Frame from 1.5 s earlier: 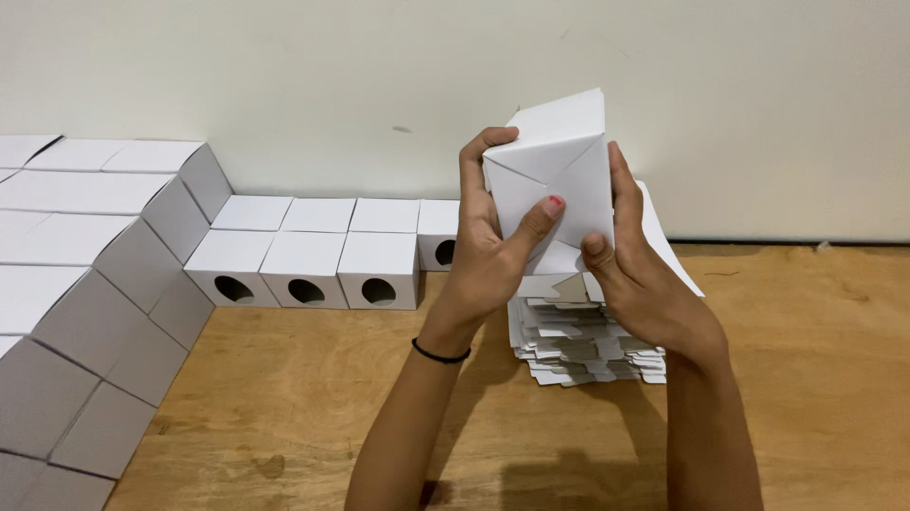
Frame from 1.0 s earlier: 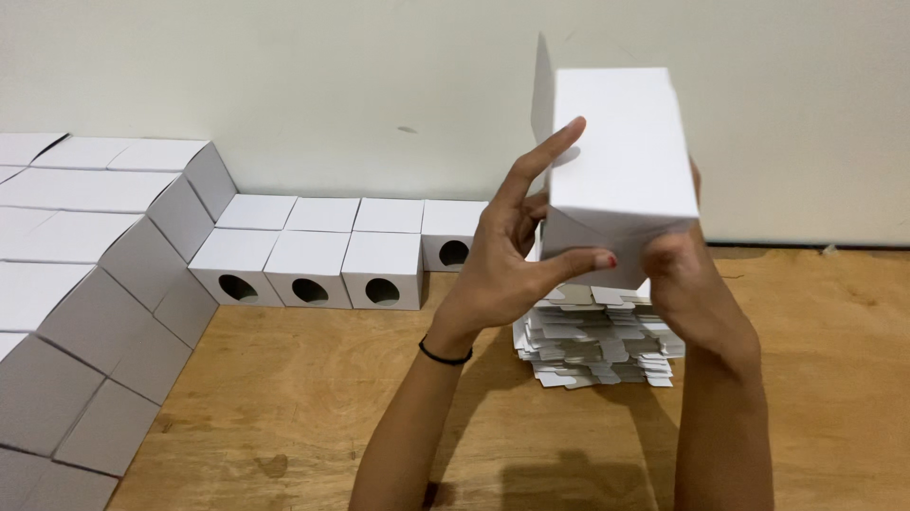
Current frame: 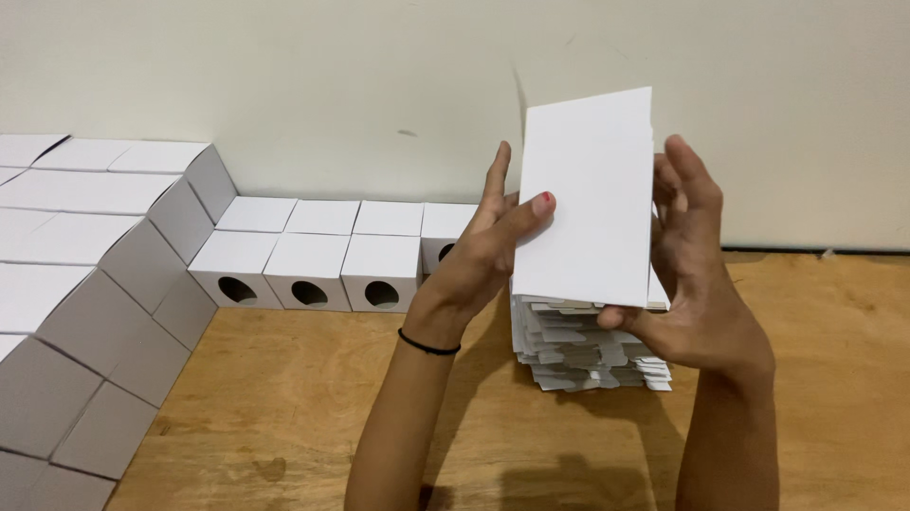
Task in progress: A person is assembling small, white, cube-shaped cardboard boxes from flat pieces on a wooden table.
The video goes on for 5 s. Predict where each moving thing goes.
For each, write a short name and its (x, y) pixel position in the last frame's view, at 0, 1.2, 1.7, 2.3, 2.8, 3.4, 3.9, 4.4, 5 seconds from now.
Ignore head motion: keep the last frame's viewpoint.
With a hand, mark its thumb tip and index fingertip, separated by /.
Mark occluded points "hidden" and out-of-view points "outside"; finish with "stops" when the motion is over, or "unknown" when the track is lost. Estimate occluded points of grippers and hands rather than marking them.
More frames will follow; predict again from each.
white cardboard box with round hole: (586, 202) (572, 208) (586, 212) (573, 232) (572, 272) (576, 295) (597, 308) (577, 290) (589, 280)
left hand: (549, 208)/(504, 151) (610, 292)/(518, 125) (615, 304)/(526, 132) (593, 299)/(489, 115) (553, 358)/(548, 159) (548, 381)/(574, 178) (564, 400)/(596, 196) (541, 369)/(558, 176) (502, 224)/(561, 194)
right hand: (602, 328)/(678, 148) (588, 271)/(587, 272) (584, 267)/(598, 287) (619, 249)/(628, 263) (644, 229)/(683, 169) (618, 271)/(615, 230) (631, 276)/(642, 278) (633, 279)/(648, 290) (669, 322)/(651, 199)

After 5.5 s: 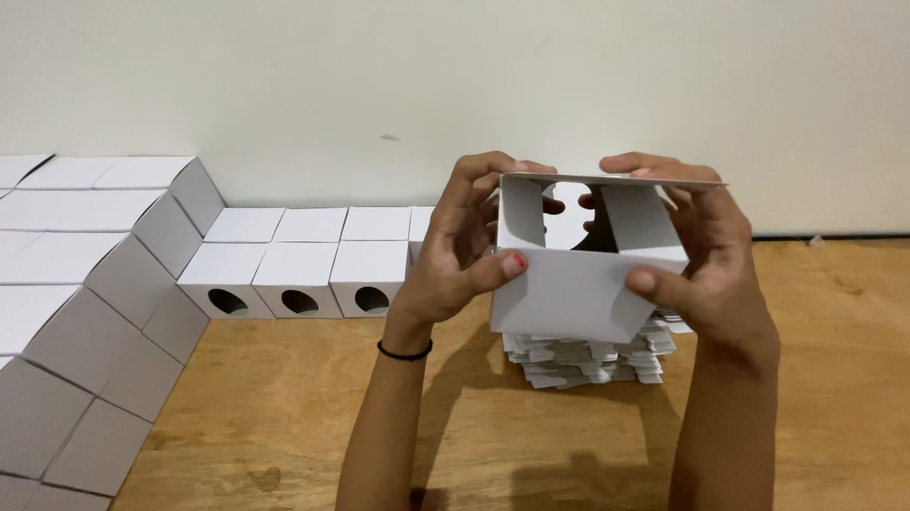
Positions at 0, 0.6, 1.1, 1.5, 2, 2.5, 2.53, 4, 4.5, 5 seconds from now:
white cardboard box with round hole: (586, 258) (590, 292) (577, 285) (580, 252) (589, 254) (592, 251) (592, 251) (568, 254) (556, 262) (563, 253)
left hand: (523, 263)/(521, 181) (566, 313)/(584, 199) (521, 259)/(550, 209) (526, 220)/(541, 157) (562, 254)/(540, 204) (587, 256)/(580, 222) (586, 256)/(580, 226) (493, 186)/(506, 220) (472, 180)/(529, 213) (489, 182)/(545, 203)
right hand: (634, 278)/(638, 186) (619, 250)/(637, 236) (647, 383)/(610, 248) (608, 324)/(601, 250) (622, 234)/(633, 212) (609, 245)/(622, 214) (608, 244)/(620, 219) (607, 258)/(607, 152) (596, 295)/(605, 162) (614, 273)/(607, 147)

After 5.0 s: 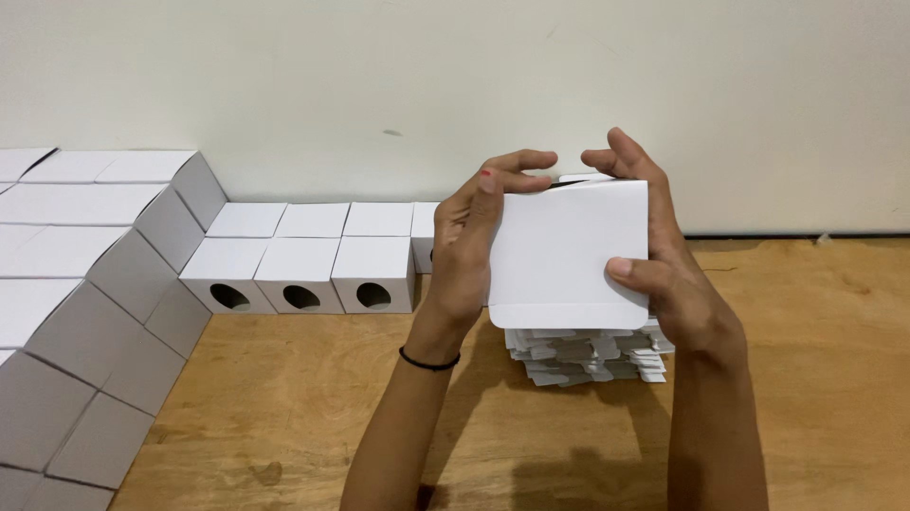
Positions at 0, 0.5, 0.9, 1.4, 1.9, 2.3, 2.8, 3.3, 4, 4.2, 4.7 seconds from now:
white cardboard box with round hole: (569, 253) (583, 216) (570, 214) (576, 222) (571, 216) (574, 215) (578, 223) (581, 230) (575, 235) stops
left hand: (494, 179)/(551, 201) (531, 236)/(545, 179) (553, 252)/(540, 173) (574, 328)/(558, 194) (562, 250)/(541, 203) (550, 223)/(535, 198) (560, 231)/(549, 206) (559, 240)/(551, 169) (561, 227)/(558, 202) (559, 225)/(561, 206) (548, 217)/(568, 206)
right hand: (621, 273)/(614, 144) (619, 258)/(681, 123) (599, 296)/(603, 226) (621, 284)/(617, 222) (605, 256)/(605, 216) (619, 226)/(610, 215) (588, 225)/(614, 221) (610, 221)/(610, 219) (611, 218)/(601, 231) (604, 234)/(599, 229) (600, 228)/(585, 216)

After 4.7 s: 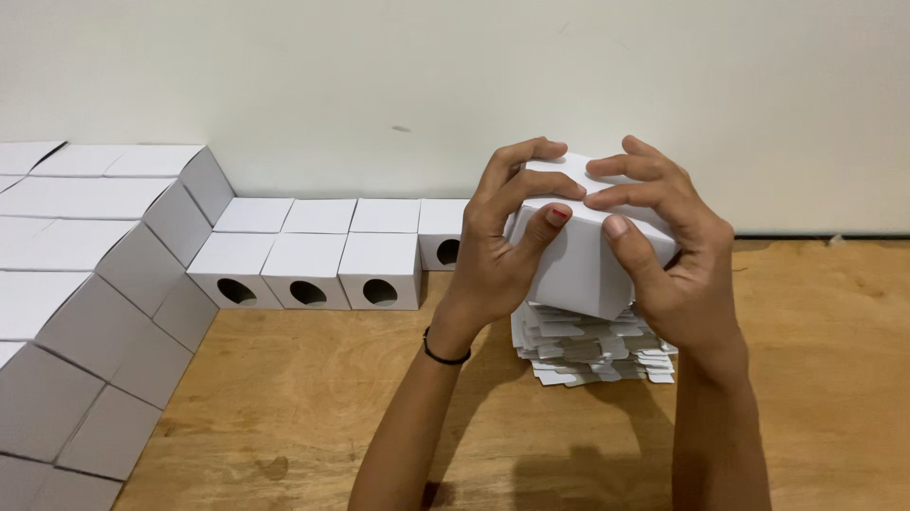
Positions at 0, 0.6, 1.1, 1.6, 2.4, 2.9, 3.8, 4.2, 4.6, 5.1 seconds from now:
white cardboard box with round hole: (589, 234) (596, 234) (598, 236) (605, 232) (573, 227) (584, 228) (467, 262) (462, 260) (460, 283) (451, 272)
left hand: (561, 214)/(581, 203) (556, 208)/(580, 202) (535, 203)/(585, 200) (538, 200)/(566, 210) (578, 227)/(539, 165) (503, 198)/(503, 154) (442, 159)/(452, 136) (441, 156)/(453, 131) (444, 160)/(459, 134) (405, 155)/(421, 144)
right hand: (613, 226)/(598, 213) (611, 222)/(594, 212) (614, 223)/(595, 211) (633, 226)/(633, 214) (622, 225)/(628, 151) (643, 224)/(644, 152) (486, 269)/(490, 236) (475, 298)/(475, 261) (473, 305)/(480, 275) (474, 301)/(477, 282)

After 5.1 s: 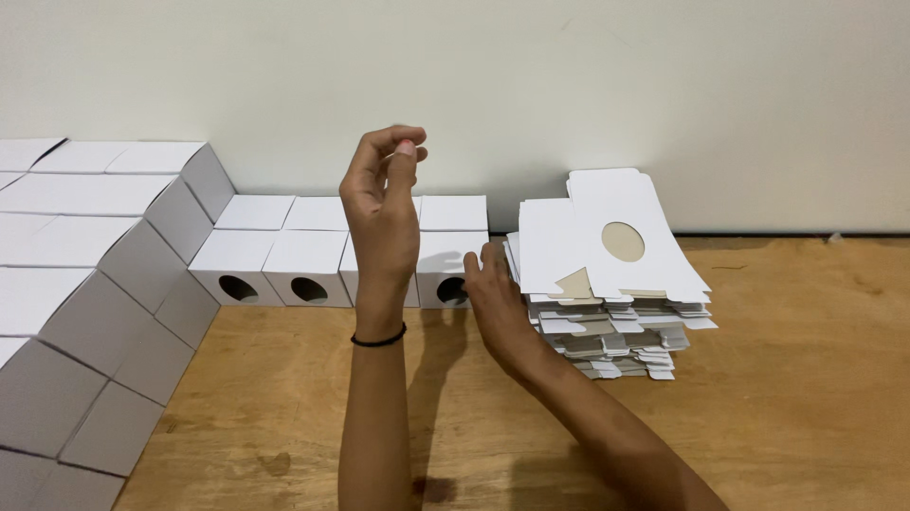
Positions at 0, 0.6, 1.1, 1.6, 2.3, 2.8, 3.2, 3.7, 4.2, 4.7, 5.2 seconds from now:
white cardboard box with round hole: (452, 270) (463, 290) (457, 279) (460, 275) stops
white cardboard box blank with open flaps: (609, 243) (609, 243) (609, 243) (609, 243) (609, 243) (609, 243) (609, 243) (613, 236) (607, 231) (602, 180) (633, 172)
left hand: (407, 152)/(423, 142) (421, 153)/(440, 148) (476, 166)/(485, 161) (471, 167)/(480, 161) (481, 165)/(492, 161) (477, 165)/(490, 160) (489, 165)/(500, 162) (547, 243)/(520, 248) (529, 251)/(516, 261) (525, 214)/(535, 199) (557, 266)/(578, 200)
right hand: (475, 298)/(478, 280) (495, 328)/(489, 283) (485, 327)/(472, 290) (490, 319)/(471, 269) (486, 308)/(475, 261) (484, 269)/(486, 248) (560, 256)/(604, 253) (556, 258)/(602, 266) (559, 254)/(595, 259) (574, 213)/(612, 191) (546, 255)/(623, 176)

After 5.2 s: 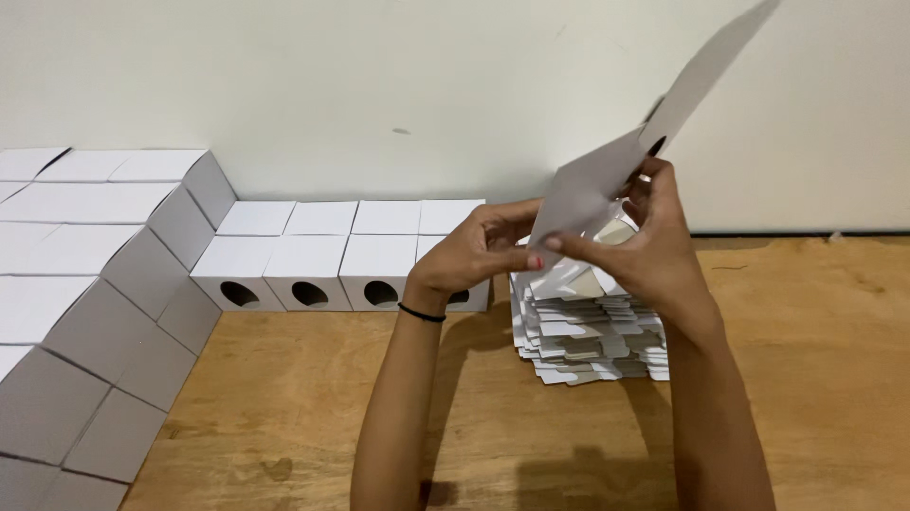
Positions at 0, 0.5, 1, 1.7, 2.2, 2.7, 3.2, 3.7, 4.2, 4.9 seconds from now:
white cardboard box blank with open flaps: (614, 177) (604, 188) (605, 183) (586, 206) (565, 205) (548, 208) (597, 171) (626, 154) (631, 154) (603, 153)
left hand: (553, 269)/(573, 203) (566, 293)/(509, 130) (493, 181)/(508, 180) (493, 171)/(471, 153) (541, 197)/(505, 141) (518, 168)/(556, 173) (531, 241)/(515, 139) (539, 204)/(558, 142) (551, 202)/(522, 155) (558, 203)/(508, 156)
right hand: (541, 257)/(617, 179) (561, 283)/(598, 198) (615, 217)/(631, 183) (640, 197)/(618, 204) (628, 219)/(584, 188) (578, 319)/(585, 214) (597, 226)/(657, 176) (654, 173)/(695, 142) (662, 196)/(696, 151) (614, 228)/(652, 168)

